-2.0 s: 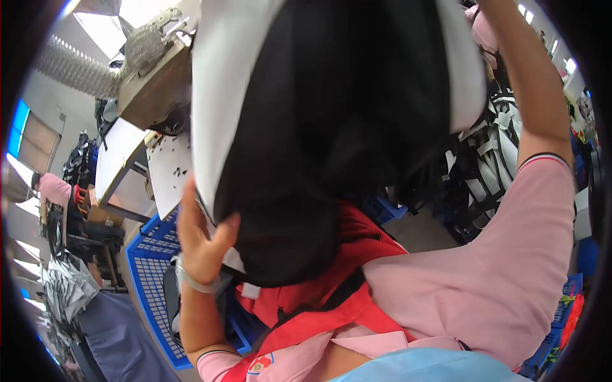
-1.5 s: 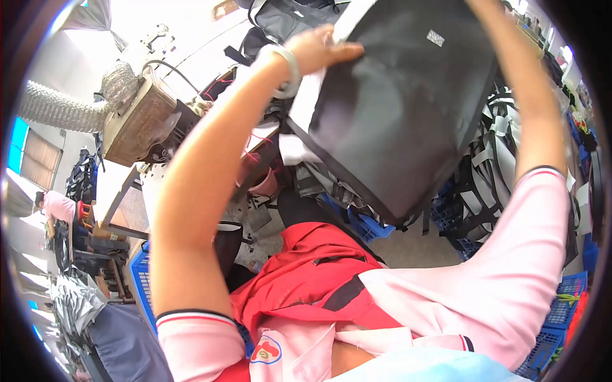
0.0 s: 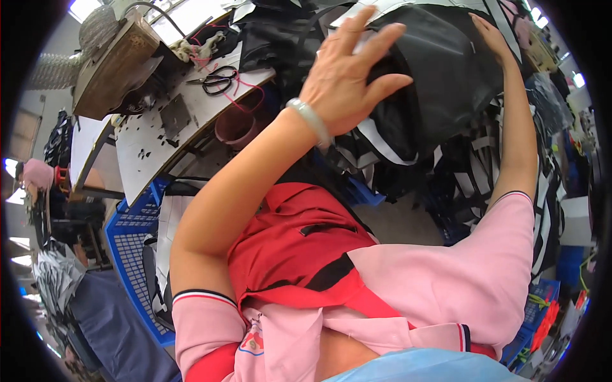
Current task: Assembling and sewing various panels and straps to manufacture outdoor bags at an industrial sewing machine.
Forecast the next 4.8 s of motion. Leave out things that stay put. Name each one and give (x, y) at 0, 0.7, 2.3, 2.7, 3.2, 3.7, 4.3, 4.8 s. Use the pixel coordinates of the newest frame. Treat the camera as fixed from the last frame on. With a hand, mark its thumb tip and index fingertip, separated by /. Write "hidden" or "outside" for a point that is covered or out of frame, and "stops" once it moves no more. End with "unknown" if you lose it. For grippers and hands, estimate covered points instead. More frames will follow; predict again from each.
black and white bag shell: (426, 76) hidden (425, 49) (410, 59) (404, 52) (415, 40) (421, 34) (421, 34)
black and white Simond bag shell with mesh panel: (172, 244) (172, 244) (172, 244) (172, 244) (172, 244) (172, 244) (172, 244) (188, 257)
left hand: (404, 84)/(396, 34) (370, 133)/(340, 73) (359, 27)/(359, 15) (359, 83)/(385, 63) (344, 80)/(359, 56) (321, 100)/(309, 60) (242, 229)/(243, 223) (182, 261)/(168, 254)

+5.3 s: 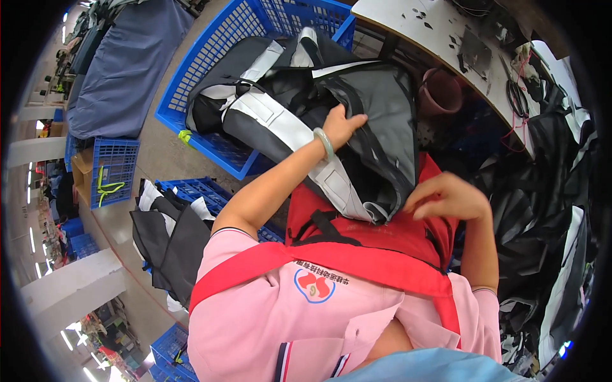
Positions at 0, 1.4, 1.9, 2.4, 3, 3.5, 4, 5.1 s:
black and white Simond bag shell with mesh panel: (339, 138) (437, 156) (442, 141) (435, 134) (427, 138) (430, 165) (434, 131) (431, 125)
left hand: (364, 117)/(360, 110) (483, 111)/(479, 108) (498, 71)/(495, 68) (493, 63)/(489, 61) (452, 88)/(454, 80) (447, 153)/(459, 152) (489, 65)/(486, 60) (482, 45)/(479, 42)
right hand: (419, 217)/(409, 204) (511, 134)/(505, 133) (519, 106)/(515, 103) (510, 86)/(505, 87) (479, 118)/(478, 118) (480, 175)/(481, 169) (505, 81)/(502, 84) (504, 63)/(497, 58)

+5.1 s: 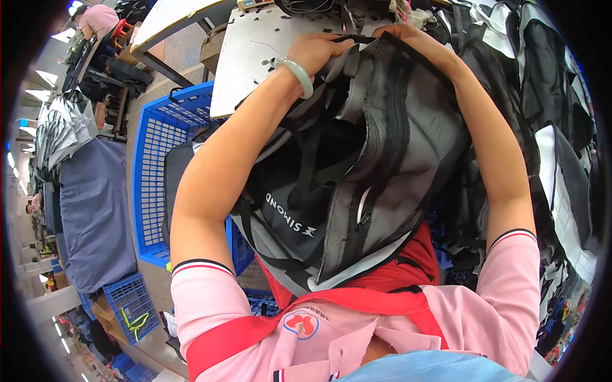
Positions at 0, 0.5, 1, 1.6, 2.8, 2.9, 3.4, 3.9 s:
black and white Simond bag shell with mesh panel: (344, 167) (343, 166) (343, 162) (338, 165) (344, 210) (341, 208) (340, 201) (338, 200)
black-handled scissors: (399, 51) (399, 51) (399, 51) (399, 51) (399, 51) (399, 51) (406, 55) (407, 69)
left hand: (343, 47)/(341, 42) (345, 37)/(343, 37) (343, 36)/(344, 33) (320, 26)/(320, 21) (329, 140)/(334, 128) (326, 145)/(332, 133) (325, 151)/(327, 140) (319, 137)/(320, 125)
right hand: (376, 47)/(368, 44) (377, 36)/(367, 34) (383, 30)/(372, 24) (384, 23)/(376, 27) (412, 106)/(411, 97) (394, 106)/(392, 95) (422, 64)/(427, 51) (410, 91)/(414, 73)

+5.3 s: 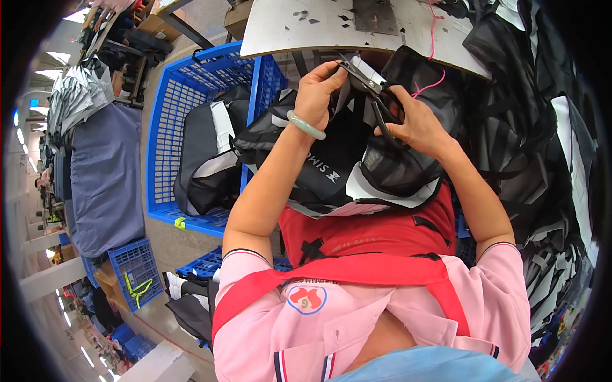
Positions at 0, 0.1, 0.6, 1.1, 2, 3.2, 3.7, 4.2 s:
black and white Simond bag shell with mesh panel: (356, 148) (356, 148) (360, 144) (318, 158) (342, 131) (401, 188) (433, 143) (431, 108)
black, grey and white bag shell: (208, 155) (208, 155) (208, 155) (208, 155) (196, 162) (206, 218) (288, 164) (293, 119)
black-handled scissors: (375, 94) (374, 94) (432, 34) (437, 35) (437, 35) (437, 35) (437, 35) hidden
left hand: (342, 70)/(345, 64) (341, 69)/(344, 64) (353, 81)/(353, 71) (411, 186)/(413, 179) (227, 144)/(228, 142) (337, 184)/(330, 170) (380, 43)/(374, 38) (375, 4)/(368, 6)
right hand: (376, 132)/(391, 98) (378, 128)/(390, 99) (438, 46)/(446, 35) (358, 139)/(349, 119) (502, 123)/(493, 111) (401, 163)/(410, 154) (430, 52)/(429, 50) (414, 15)/(413, 22)

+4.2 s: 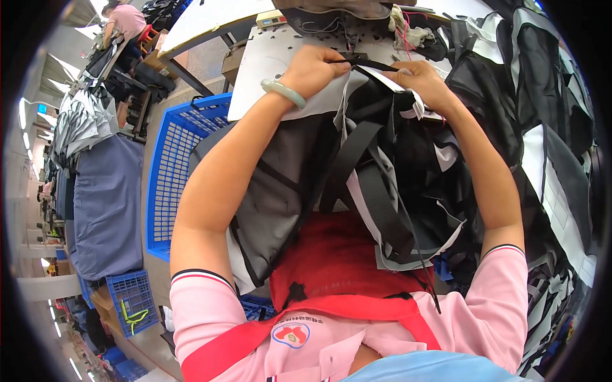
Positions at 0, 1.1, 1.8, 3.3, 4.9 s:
black and white Simond bag shell with mesh panel: (402, 167) (398, 155) (405, 148) hidden (519, 209)
black, grey and white bag shell: (273, 186) (276, 174) (277, 171) (256, 259) hidden
left hand: (347, 68)/(343, 68) (342, 56)/(341, 52) (331, 50)/(325, 48) (313, 298)/(313, 297) (552, 175)/(552, 165)
right hand: (385, 74)/(387, 80) (377, 61)/(377, 63) (399, 59)/(391, 64) unknown

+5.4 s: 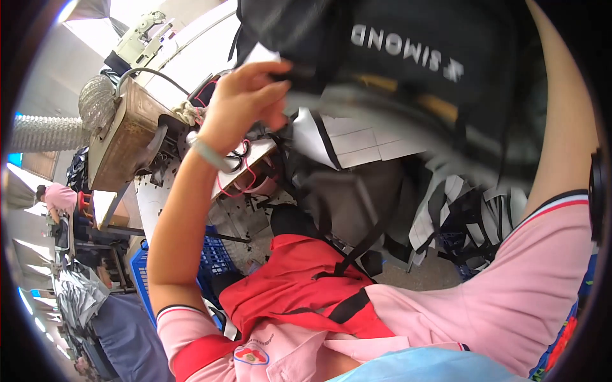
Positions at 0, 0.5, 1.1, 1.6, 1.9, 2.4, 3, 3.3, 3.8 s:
black and white Simond bag shell with mesh panel: (402, 62) (371, 35) (369, 30) hidden hidden hidden hidden hidden hidden
black, grey and white bag shell: hidden hidden hidden (226, 353) (226, 357) (243, 350) (214, 352) (218, 349) (214, 367)
left hand: (286, 87)/(287, 72) (359, 176)/(373, 150) (285, 237)/(290, 227) (253, 297)/(253, 291) (232, 338)/(223, 334) (246, 350)/(239, 353) (221, 353)/(219, 340) (260, 321)/(257, 313) (236, 336)/(227, 321)

